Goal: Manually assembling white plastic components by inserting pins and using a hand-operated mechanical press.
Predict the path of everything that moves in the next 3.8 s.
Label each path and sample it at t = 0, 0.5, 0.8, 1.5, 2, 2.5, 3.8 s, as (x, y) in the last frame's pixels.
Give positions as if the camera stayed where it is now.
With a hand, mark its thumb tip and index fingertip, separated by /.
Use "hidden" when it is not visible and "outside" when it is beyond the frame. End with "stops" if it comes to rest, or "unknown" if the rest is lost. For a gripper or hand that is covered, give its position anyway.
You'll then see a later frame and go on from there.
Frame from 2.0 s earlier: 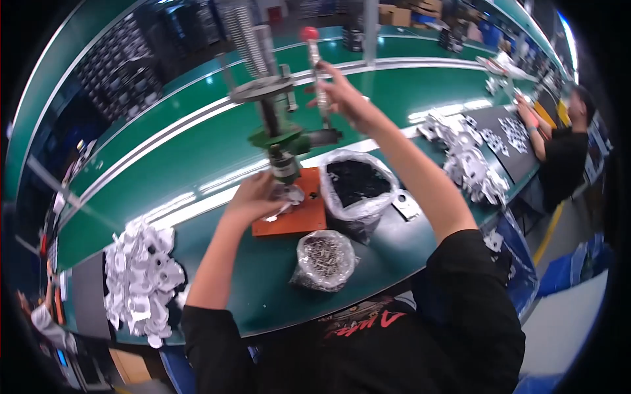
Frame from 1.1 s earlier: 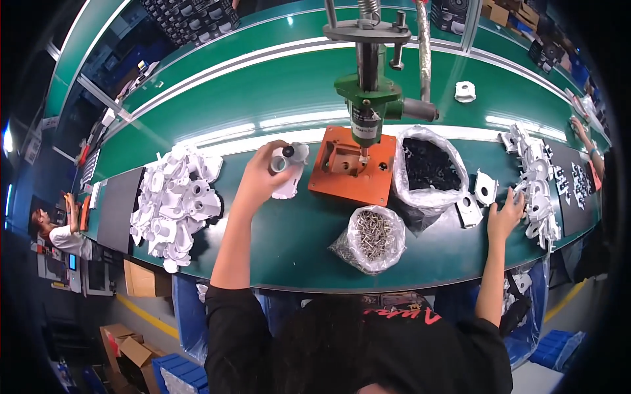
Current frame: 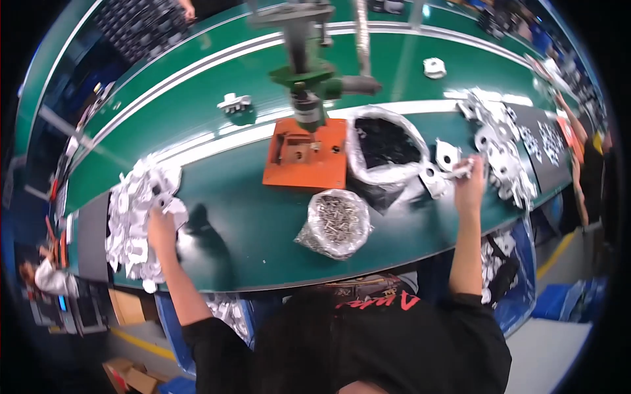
white plastic housing with tube: (170, 211) (343, 224) (343, 219) (320, 183) (315, 145) (308, 147) (302, 148)
white plastic cover plate: (460, 169) (363, 219) (371, 215) (324, 178) (322, 147) (319, 155) (318, 157)
small black plastic cap: hidden hidden hidden hidden hidden (338, 136) (318, 147)
left hand: (169, 210)/(160, 210) (332, 224)/(334, 205) (332, 224)/(334, 205) (310, 201)/(301, 197) (304, 160)/(301, 154) stops
right hand: (475, 159)/(468, 156) (359, 216)/(356, 163) (361, 215)/(352, 169) (353, 174)/(355, 147) (373, 146)/(370, 142) (348, 137)/(348, 131) (334, 188)/(333, 181)

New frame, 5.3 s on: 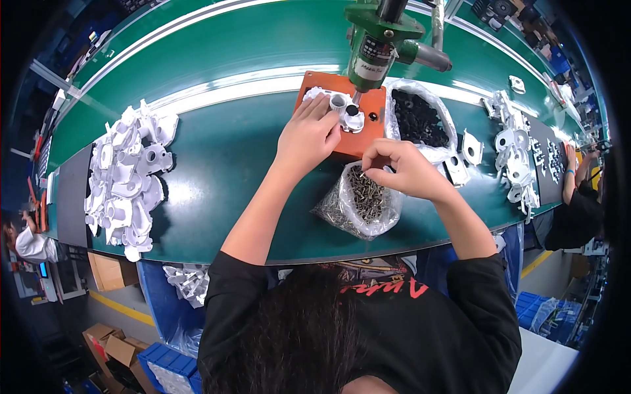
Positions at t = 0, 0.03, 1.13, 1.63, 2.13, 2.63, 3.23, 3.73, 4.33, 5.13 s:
press lever with red knob: (438, 22) (438, 22) (438, 22) (438, 22) (438, 22) (438, 22) (438, 22) (438, 22) (438, 22) (441, 148)
small metal pin: (362, 173) (362, 173) (357, 104) (355, 105) (355, 106) hidden hidden hidden hidden hidden
right hand: (370, 173)/(369, 165) (370, 172)/(368, 165) (358, 103)/(360, 99) (358, 109)/(359, 104) (367, 117)/(358, 107) (399, 132)/(390, 124) (516, 359)/(490, 376) (532, 343)/(495, 381) outside (401, 282)/(417, 265)

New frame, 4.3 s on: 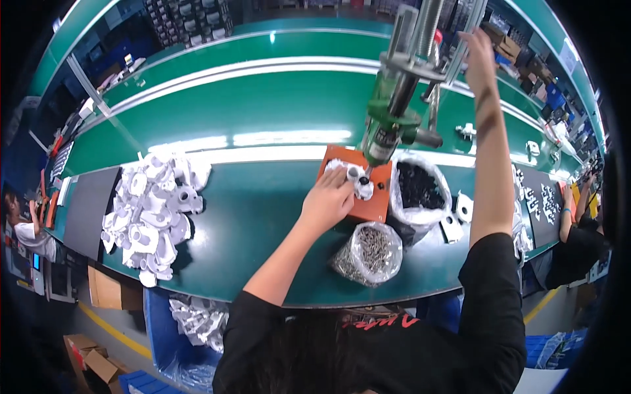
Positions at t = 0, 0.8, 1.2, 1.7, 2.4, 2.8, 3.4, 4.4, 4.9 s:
press lever with red knob: (435, 84) (433, 207) (469, 183) (442, 98) stops
white plastic housing with tube: (353, 176) (355, 175) (349, 181) (351, 175) (288, 151) (360, 131) stops
white plastic cover plate: (363, 190) (365, 189) (357, 193) (343, 188) (292, 155) (305, 127) (305, 127) hidden hidden
white plastic housing with tube: (187, 199) (187, 199) (187, 199) (187, 199) (187, 199) (190, 197) (219, 185) (391, 224) (360, 174)
white plastic cover plate: (463, 208) (463, 208) (463, 208) (463, 208) (469, 208) (480, 224) (468, 231) (397, 234) (364, 179)
left hand: (347, 192)/(347, 185) (349, 190)/(350, 180) (343, 182)/(345, 160) (330, 173)/(326, 149) (266, 161)/(251, 142) (187, 185)/(171, 180) (214, 180)/(210, 180) (376, 235)/(367, 222) (342, 188)/(345, 181)
right hand: (464, 32)/(464, 25) (399, 313)/(412, 299) (515, 221)/(480, 195) (454, 152)/(456, 132) (472, 218)/(473, 211) (493, 220)/(481, 218) (483, 232)/(475, 214) (404, 251)/(402, 206) (407, 167)/(409, 166)

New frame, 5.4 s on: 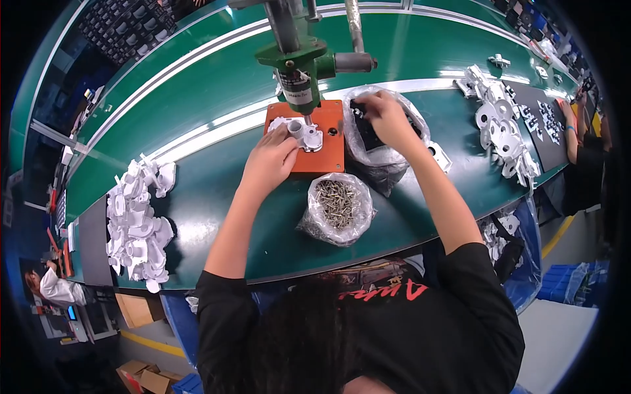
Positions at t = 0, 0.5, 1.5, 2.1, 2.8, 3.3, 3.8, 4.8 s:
small black plastic cap: (355, 103) (314, 127) stops
small metal pin: hidden hidden hidden hidden (344, 168) (322, 124) stops
right hand: (372, 109)/(360, 99) (317, 134)/(317, 126) (362, 202)/(360, 198) (358, 211)/(360, 207) (349, 169)/(348, 165) (325, 117)/(327, 122) (322, 117)/(327, 120) (319, 116)/(328, 120)

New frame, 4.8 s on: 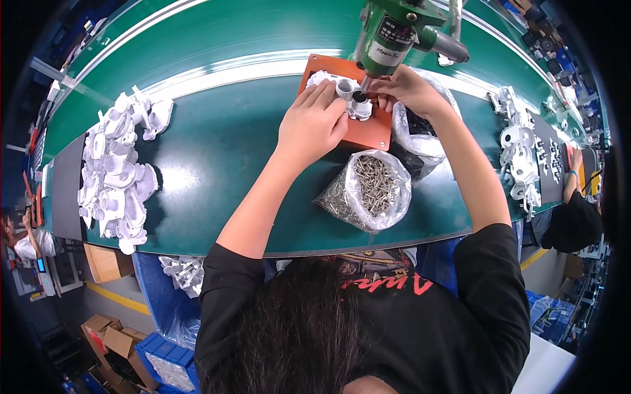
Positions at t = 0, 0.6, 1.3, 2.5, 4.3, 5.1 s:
press lever with red knob: (456, 18) (456, 18) (456, 18) (456, 18) (505, 24) (456, 5)
left hand: (342, 112)/(337, 106) (342, 112)/(337, 107) (342, 113)/(336, 106) (340, 113)/(334, 109) (361, 115)/(359, 103) (343, 98)/(332, 75)

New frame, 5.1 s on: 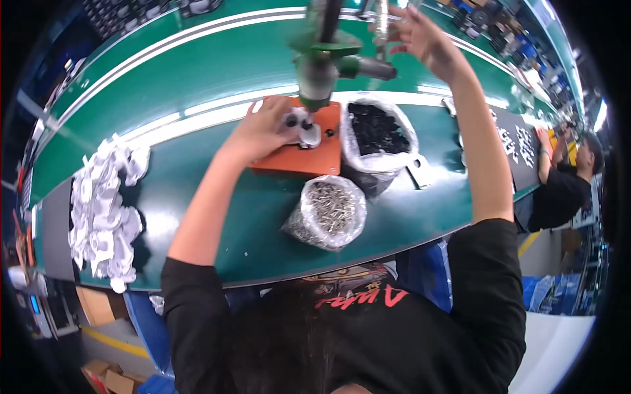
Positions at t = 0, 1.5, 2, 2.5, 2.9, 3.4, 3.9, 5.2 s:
white plastic housing with tube: (298, 125) (251, 41) (251, 41) (251, 41) (251, 41) (251, 41) (251, 41) hidden
white plastic cover plate: (308, 136) (253, 43) hidden hidden hidden hidden hidden hidden
white plastic housing with tube: hidden (94, 177) (238, 172) (342, 215) (348, 210) (356, 215) (332, 181) (295, 124)
white plastic cover plate: hidden (499, 129) (374, 200) (359, 220) (391, 218) (365, 219) (338, 189) (306, 138)
left hand: (297, 130)/(287, 111) (98, 187)/(95, 176) (213, 161)/(228, 148) (342, 192)/(350, 180) (332, 189)/(343, 189) (339, 193)/(348, 191) (317, 192)/(310, 180) (297, 143)/(293, 138)
right hand: (421, 12)/(397, 10) (508, 133)/(505, 124) (396, 193)/(388, 165) (372, 213)/(365, 185) (373, 206)/(381, 178) (379, 212)/(360, 179) (369, 186)/(363, 144) (320, 138)/(313, 125)

